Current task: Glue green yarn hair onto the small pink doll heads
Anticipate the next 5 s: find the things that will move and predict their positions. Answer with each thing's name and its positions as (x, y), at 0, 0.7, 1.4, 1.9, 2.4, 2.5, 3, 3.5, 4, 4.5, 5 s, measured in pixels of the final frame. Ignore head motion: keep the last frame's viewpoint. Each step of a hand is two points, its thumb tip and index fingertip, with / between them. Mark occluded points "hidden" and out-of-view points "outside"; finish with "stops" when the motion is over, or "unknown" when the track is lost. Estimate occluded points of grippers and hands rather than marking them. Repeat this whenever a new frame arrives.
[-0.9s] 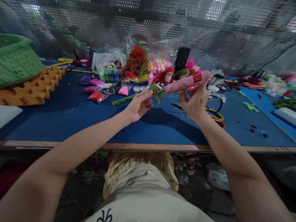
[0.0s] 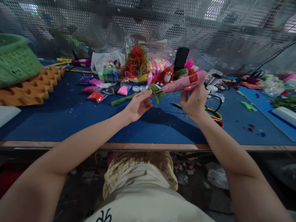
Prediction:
pink doll head with green yarn hair: (155, 91) (150, 88) (153, 90) (156, 92) (156, 93) stops
pink hot glue gun: (184, 83) (185, 87) (189, 95) stops
left hand: (153, 90)/(149, 94) (148, 85)/(145, 90) (154, 91)/(147, 95) (158, 95)/(151, 98) (157, 93)/(149, 99) (157, 93)/(150, 98) (158, 93)/(153, 97) (157, 93)/(153, 97) (157, 93)/(152, 99) stops
right hand: (183, 89)/(188, 76) (181, 89)/(189, 78) (170, 91)/(172, 96) (161, 99)/(161, 104) (160, 98)/(161, 103) (160, 98)/(161, 104) (160, 101)/(161, 99) (163, 100)/(159, 100) (164, 98)/(161, 101) (162, 98)/(161, 100) (160, 102)/(160, 100)

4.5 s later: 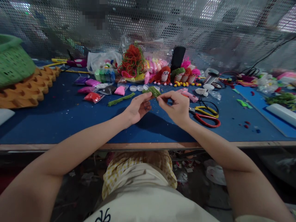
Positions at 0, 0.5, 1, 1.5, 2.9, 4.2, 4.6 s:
pink doll head with green yarn hair: (154, 93) (154, 93) (154, 94) (155, 95) (161, 122) (158, 109) (159, 108)
left hand: (153, 92)/(147, 97) (154, 93)/(148, 99) (156, 94)/(149, 99) (157, 97)/(153, 99) (159, 121)/(155, 112) (155, 103)/(156, 106) (157, 105)/(155, 108)
right hand: (159, 97)/(158, 100) (157, 102)/(157, 99) (157, 102)/(156, 102) (160, 102)/(157, 100) (166, 116)/(163, 118) (163, 106)/(162, 108) (163, 105)/(161, 105)

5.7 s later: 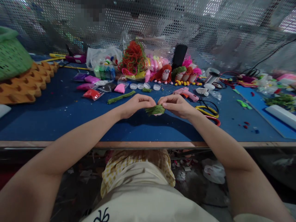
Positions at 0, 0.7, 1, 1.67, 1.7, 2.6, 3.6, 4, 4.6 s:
left hand: (156, 106)/(154, 108) (155, 110)/(155, 110) (156, 113)/(155, 111) (156, 111)/(158, 109) (157, 111)/(158, 109) (157, 110)/(156, 111) (156, 114)/(152, 114) (156, 115)/(152, 114) (155, 100)/(153, 101)
right hand: (162, 106)/(159, 106) (163, 107)/(161, 107) (163, 107)/(161, 108) (165, 107)/(162, 108) (165, 108)/(162, 108) (165, 107)/(162, 107) (161, 110)/(159, 110) (161, 110)/(159, 110) (169, 102)/(166, 103)

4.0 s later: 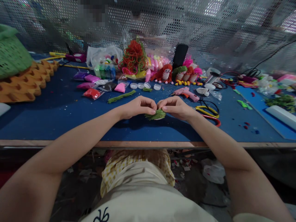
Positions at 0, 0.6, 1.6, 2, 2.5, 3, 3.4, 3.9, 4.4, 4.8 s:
pink doll head with green yarn hair: (157, 115) (161, 108) (157, 99) (158, 96) (156, 107) (156, 101) (157, 94) (157, 95) (152, 84) (153, 85)
left hand: (156, 115)/(153, 114) (155, 100)/(153, 101) (160, 107)/(156, 98) (158, 102)/(156, 91) (158, 102)/(154, 104) (156, 99)/(154, 102) (156, 98)/(154, 97) (155, 99)/(155, 98) (149, 89)/(148, 87) (150, 88)/(148, 87)
right hand: (162, 110)/(159, 110) (169, 102)/(166, 102) (170, 93)/(160, 94) (165, 94)/(160, 92) (157, 101)/(155, 99) (161, 97)/(157, 95) (158, 101)/(160, 95) (161, 98)/(157, 97) (180, 84)/(178, 91) (184, 96)/(190, 96)

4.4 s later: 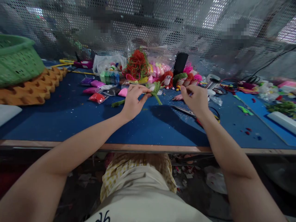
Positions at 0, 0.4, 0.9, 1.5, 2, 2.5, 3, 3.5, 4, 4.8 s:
pink doll head with green yarn hair: (154, 89) (155, 90) (156, 91) (158, 93) (158, 93) (159, 93) (159, 98) (160, 101) stops
pink hot glue gun: (180, 97) (184, 96) (198, 76) (185, 86) (184, 86) (187, 84) (195, 77) (188, 98) stops
left hand: (152, 94)/(151, 93) (152, 94)/(150, 93) (153, 95)/(152, 94) (157, 100)/(155, 97) (156, 100)/(155, 97) (157, 100)/(156, 98) (154, 100)/(154, 101) (156, 103)/(156, 103) (157, 105)/(157, 104) (158, 106)/(157, 106)
right hand: (181, 90)/(180, 97) (185, 101)/(191, 101) (192, 85)/(206, 74) (181, 93)/(190, 82) (184, 92)/(188, 82) (187, 92)/(193, 81) (192, 87)/(204, 78) (164, 108)/(165, 92) (164, 104)/(162, 103) (166, 101)/(164, 103)

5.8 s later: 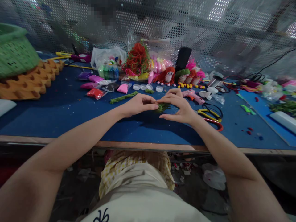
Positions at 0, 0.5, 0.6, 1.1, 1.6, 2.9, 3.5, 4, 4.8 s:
pink doll head with green yarn hair: (162, 107) (163, 105) (163, 106) (161, 106) (158, 107) (165, 102) (161, 98) (157, 83) (159, 90)
left hand: (159, 108)/(157, 109) (160, 106)/(158, 104) (160, 106)/(158, 104) (160, 103)/(156, 95) (157, 101)/(158, 93) (160, 98)/(160, 100) (160, 93)/(160, 96) (155, 79)/(154, 86) (154, 91)/(158, 91)
right hand: (158, 118)/(156, 102) (161, 111)/(159, 102) (160, 111)/(159, 102) (160, 112)/(160, 101) (167, 95)/(168, 97) (170, 94)/(161, 97) (168, 96)/(161, 96) (163, 77)/(158, 84) (167, 81)/(157, 86)

